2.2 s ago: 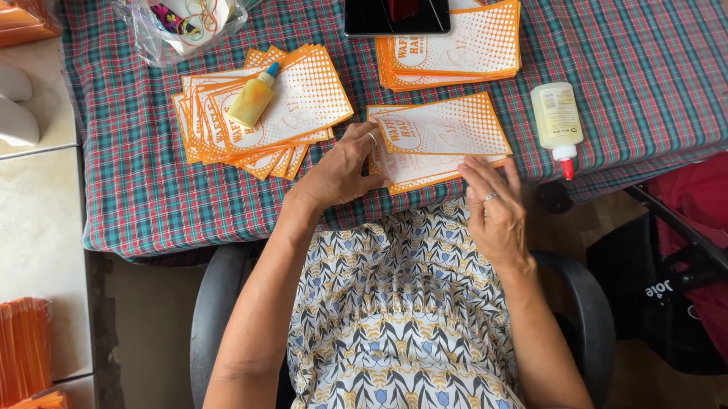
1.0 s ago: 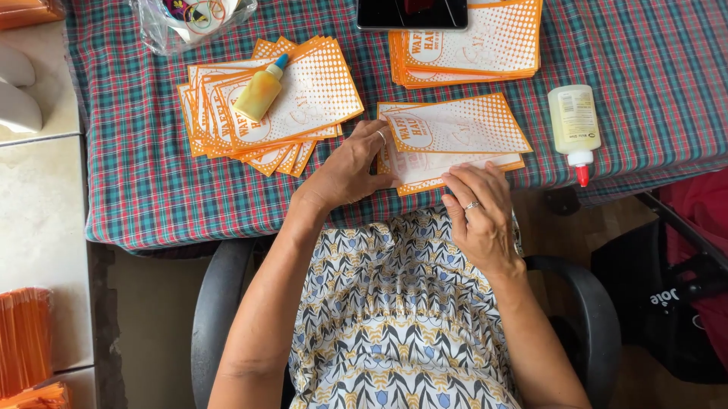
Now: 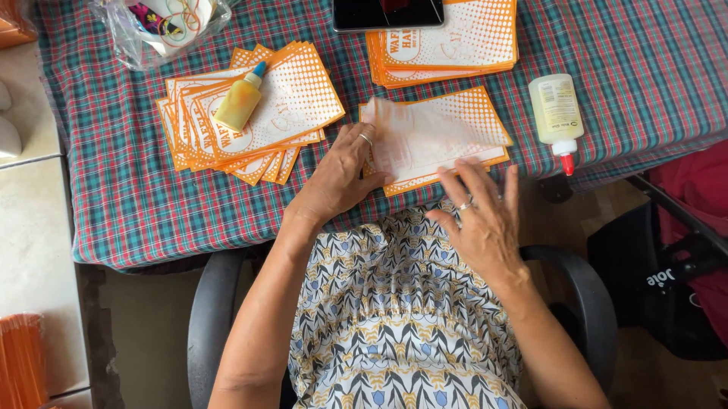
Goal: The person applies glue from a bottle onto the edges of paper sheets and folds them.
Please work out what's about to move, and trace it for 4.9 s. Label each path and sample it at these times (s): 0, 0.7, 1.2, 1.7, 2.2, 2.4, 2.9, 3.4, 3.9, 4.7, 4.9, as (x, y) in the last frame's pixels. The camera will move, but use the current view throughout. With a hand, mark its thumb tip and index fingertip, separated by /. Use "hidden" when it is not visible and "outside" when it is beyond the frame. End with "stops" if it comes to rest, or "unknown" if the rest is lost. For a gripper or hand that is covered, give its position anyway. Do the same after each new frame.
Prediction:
large glue bottle with red nozzle: (556, 114) (556, 114) (591, 99) (528, 108) (527, 97) (530, 125) (525, 99) (566, 146) (507, 169) (548, 115) (560, 111)
orange and white printed paper sheet: (432, 141) (421, 141) (411, 136) (409, 136) (408, 138) (408, 136) (411, 134) (409, 138) (407, 129) (403, 144) (412, 144)
left hand: (393, 182)/(379, 114) (428, 169)/(444, 140) (425, 166)/(435, 123) (447, 166)/(429, 137) (447, 170)/(427, 137) (447, 175)/(431, 124) (449, 190)/(436, 118) (454, 184)/(423, 141) (424, 172)/(431, 144) (441, 169)/(449, 162) (443, 221)/(450, 221)
right hand: (426, 214)/(441, 169) (489, 172)/(492, 160) (572, 110)/(586, 93) (513, 118)/(547, 94) (507, 100)/(543, 78) (518, 126)/(548, 105) (508, 102)/(542, 81) (556, 151)/(587, 136) (494, 172)/(527, 155) (555, 112)/(580, 92) (562, 95)/(592, 77)

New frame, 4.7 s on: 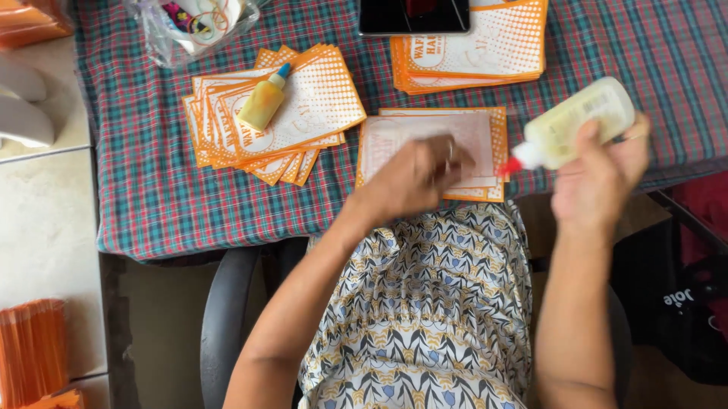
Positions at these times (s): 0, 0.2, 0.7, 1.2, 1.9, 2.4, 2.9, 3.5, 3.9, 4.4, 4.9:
small yellow glue bottle with blue nozzle: (264, 101) (264, 101) (264, 101) (264, 101) (264, 101) (264, 101) (264, 101) (196, 75) (271, 94) (267, 101) (267, 101)
orange and white printed paper sheet: (425, 149) (434, 149) (435, 150) (430, 150) (430, 151) (432, 153) (426, 148) (389, 41) (296, 104) (288, 106) (288, 106)
orange and white printed paper sheet: hidden hidden hidden hidden hidden hidden hidden (393, 159) (393, 159) (438, 146) (454, 144)
left hand: (462, 175)/(471, 168) (462, 228)/(469, 228) (400, 188)/(401, 185) (397, 187)/(399, 187) (421, 176)/(406, 182) (434, 162)/(387, 115) (421, 193)/(371, 103) (204, 78)/(171, 60) (279, 107)/(264, 84) (431, 190)/(427, 186) (436, 161)/(424, 155)
right hand: (583, 122)/(609, 103) (589, 106)/(623, 88) (488, 181)/(481, 181) (486, 181)/(480, 178) (488, 186)/(481, 115) (488, 186)/(482, 116) (424, 208)/(420, 156) (408, 114)/(394, 100) (348, 141)/(333, 121) (519, 162)/(518, 148) (552, 162)/(529, 167)

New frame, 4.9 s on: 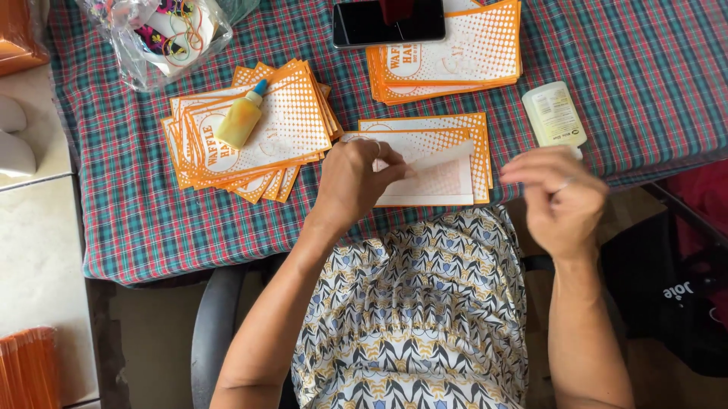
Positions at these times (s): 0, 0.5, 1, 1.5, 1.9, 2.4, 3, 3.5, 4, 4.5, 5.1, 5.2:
large glue bottle with red nozzle: (555, 120) (555, 120) (601, 102) (528, 118) (521, 116) (634, 160) (527, 116) (527, 128) (531, 136) (539, 167) (413, 196) (400, 195)
orange and white printed paper sheet: (409, 167) (412, 161) (402, 152) (401, 134) (402, 149) (397, 149) (399, 149) (400, 147) (400, 147) (400, 145) (391, 134) (390, 133)
left hand: (413, 171)/(401, 166) (436, 192)/(448, 178) (426, 160)/(434, 130) (428, 163)/(429, 123) (451, 174)/(429, 124) (449, 173)/(428, 122) (449, 179)/(430, 123) (449, 181)/(430, 125) (451, 177)/(429, 123) (444, 165)/(426, 140) (426, 121)/(427, 152) (421, 120)/(423, 155)
right hand: (527, 169)/(504, 175) (495, 168)/(476, 164) (568, 131)/(600, 102) (508, 125)/(546, 101) (504, 121)/(539, 95) (538, 156)/(586, 144) (497, 121)/(540, 108) (502, 131)/(540, 107) (512, 139)/(546, 118) (526, 173)/(561, 156) (407, 203)/(423, 183) (396, 203)/(411, 179)

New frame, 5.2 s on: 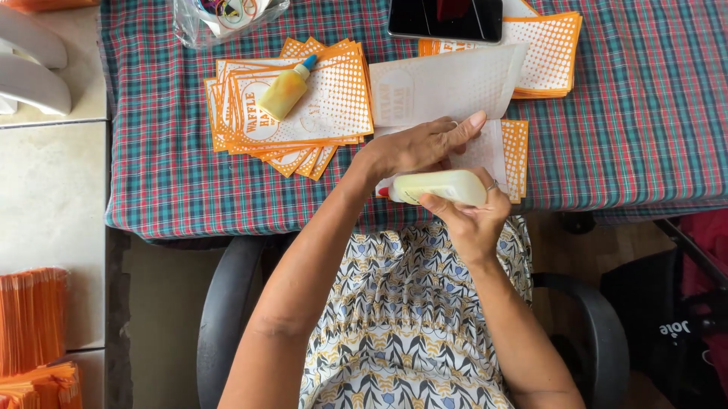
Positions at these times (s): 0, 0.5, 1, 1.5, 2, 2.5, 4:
large glue bottle with red nozzle: (437, 189) (624, 129) (612, 126) stops
small yellow glue bottle with blue nozzle: (286, 91) (286, 91) (286, 91) (286, 91) (286, 91) (286, 91) (302, 81)
orange and white printed paper sheet: (440, 125) (449, 157) (444, 155) (443, 155) (443, 153) (447, 155) (335, 103)
left hand: (481, 115)/(464, 153) (487, 223)/(484, 232) (404, 193)/(407, 191) (403, 192)/(407, 191) (432, 176)/(420, 170) (480, 193)/(434, 113) (321, 115)/(315, 78)
right hand: (429, 197)/(449, 175) (620, 112)/(652, 101) (507, 182)/(502, 183) (498, 188)/(491, 186) (500, 190)/(492, 119) (504, 190)/(493, 121) (433, 135)/(421, 112)

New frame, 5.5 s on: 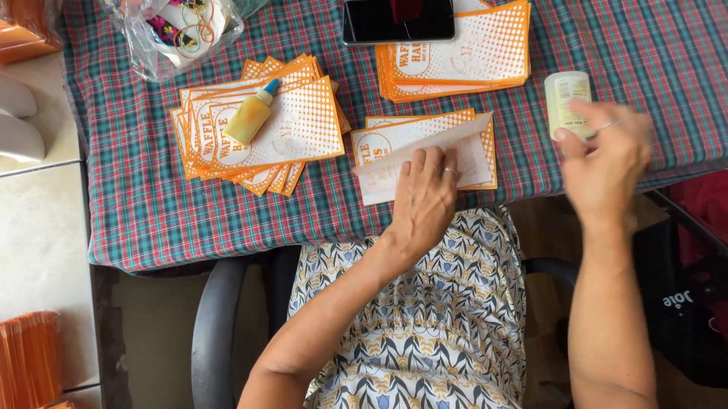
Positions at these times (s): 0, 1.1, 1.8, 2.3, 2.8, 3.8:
large glue bottle with red nozzle: (569, 110) (541, 130) (553, 158) (522, 177) (415, 189) (571, 124)
orange and white printed paper sheet: (423, 160) (418, 146) (416, 146) (419, 157) (422, 154) (417, 160)
left hand: (452, 174)/(449, 155) (459, 172)/(443, 124) (459, 173)/(443, 123) (444, 158)/(445, 141) (440, 136)/(443, 142) (389, 200)/(392, 198)
right hand: (557, 141)/(568, 108) (523, 137)/(561, 111) (536, 168)/(562, 142) (507, 187)/(529, 171) (406, 200)/(422, 181) (478, 190)/(472, 189)

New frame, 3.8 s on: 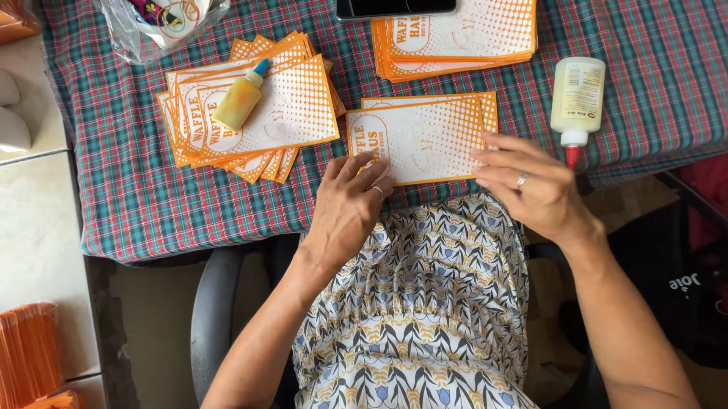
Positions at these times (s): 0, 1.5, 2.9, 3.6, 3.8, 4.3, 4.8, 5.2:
large glue bottle with red nozzle: (577, 101) (577, 101) (577, 101) (577, 101) (577, 101) (644, 81) (629, 101) (570, 89)
small yellow glue bottle with blue nozzle: (240, 99) (240, 99) (116, 62) (248, 103) stops
orange and white printed paper sheet: (416, 142) (419, 141) (265, 110) (269, 103) stops
orange and white printed paper sheet: hidden hidden (425, 142) (436, 134) (439, 132) (443, 131) (437, 130) (426, 135)
left hand: (387, 185)/(391, 183) (460, 162)/(433, 108) (127, 93)/(106, 75) (416, 177)/(411, 161) (415, 168)/(414, 164) (417, 146)/(406, 135) (434, 165)/(473, 146) (477, 153)/(462, 103)
right hand: (481, 173)/(474, 172) (471, 173)/(466, 97) (273, 171)/(255, 129) (555, 118)/(565, 95) (597, 106)/(623, 79) (613, 98)/(633, 78) (611, 109)/(644, 88) (550, 99)/(592, 78)

